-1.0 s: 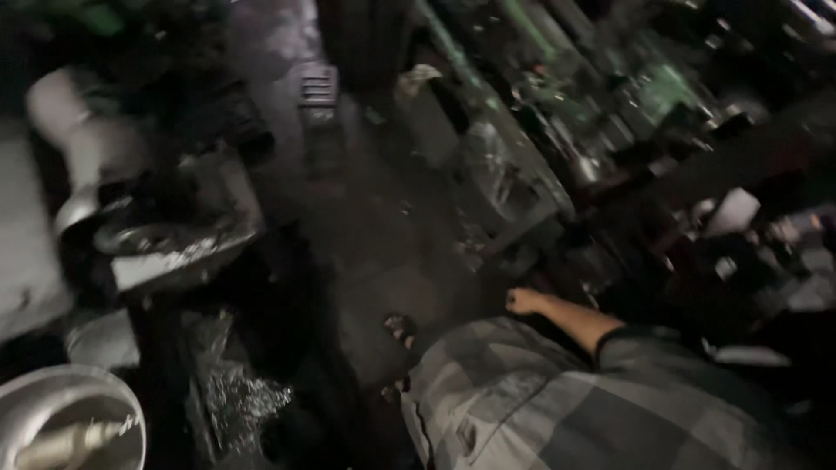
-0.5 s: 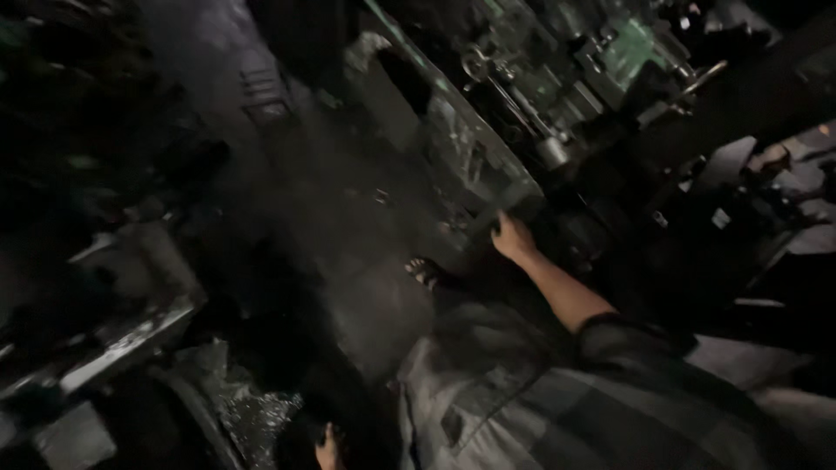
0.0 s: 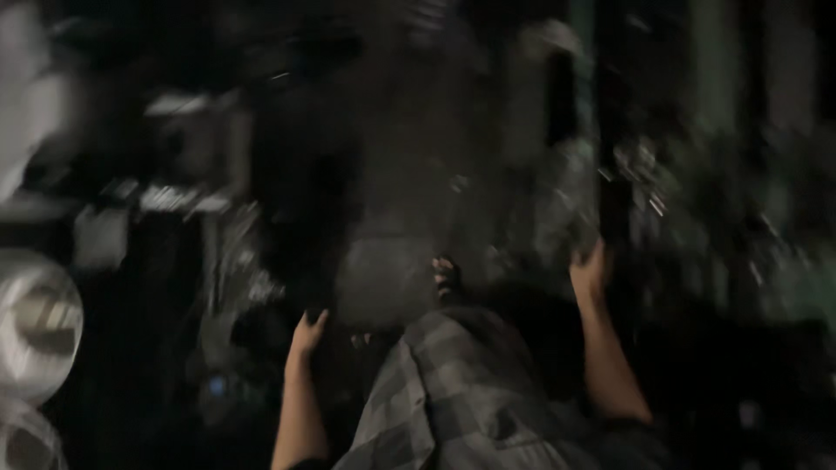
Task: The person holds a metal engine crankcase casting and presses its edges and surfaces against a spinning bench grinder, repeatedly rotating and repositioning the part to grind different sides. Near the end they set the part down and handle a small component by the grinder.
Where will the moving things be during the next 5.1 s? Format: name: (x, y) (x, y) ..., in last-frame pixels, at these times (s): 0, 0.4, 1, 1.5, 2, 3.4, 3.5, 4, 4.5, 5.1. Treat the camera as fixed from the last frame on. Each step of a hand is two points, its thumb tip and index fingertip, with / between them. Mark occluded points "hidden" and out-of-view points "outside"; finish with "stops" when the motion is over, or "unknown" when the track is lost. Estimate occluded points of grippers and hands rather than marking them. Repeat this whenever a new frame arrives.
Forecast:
small thin metal rod: hidden hidden hidden hidden outside (181, 213) (173, 212) (169, 226) (164, 228) (181, 224)
left hand: (337, 292)/(323, 288) (288, 369)/(266, 372) outside outside/(46, 468) outside (183, 222)/(201, 223) (170, 223)/(188, 224) (155, 238)/(166, 234) (149, 237)/(160, 234) (163, 243)/(174, 239)
right hand: (568, 233)/(602, 212) (440, 241)/(440, 208) (408, 277)/(412, 238) (364, 305)/(372, 287) (351, 293)/(358, 271) (160, 192)/(161, 184) (161, 194)/(164, 186) (175, 209)/(181, 202) (169, 210)/(180, 207) (199, 213)/(201, 208)

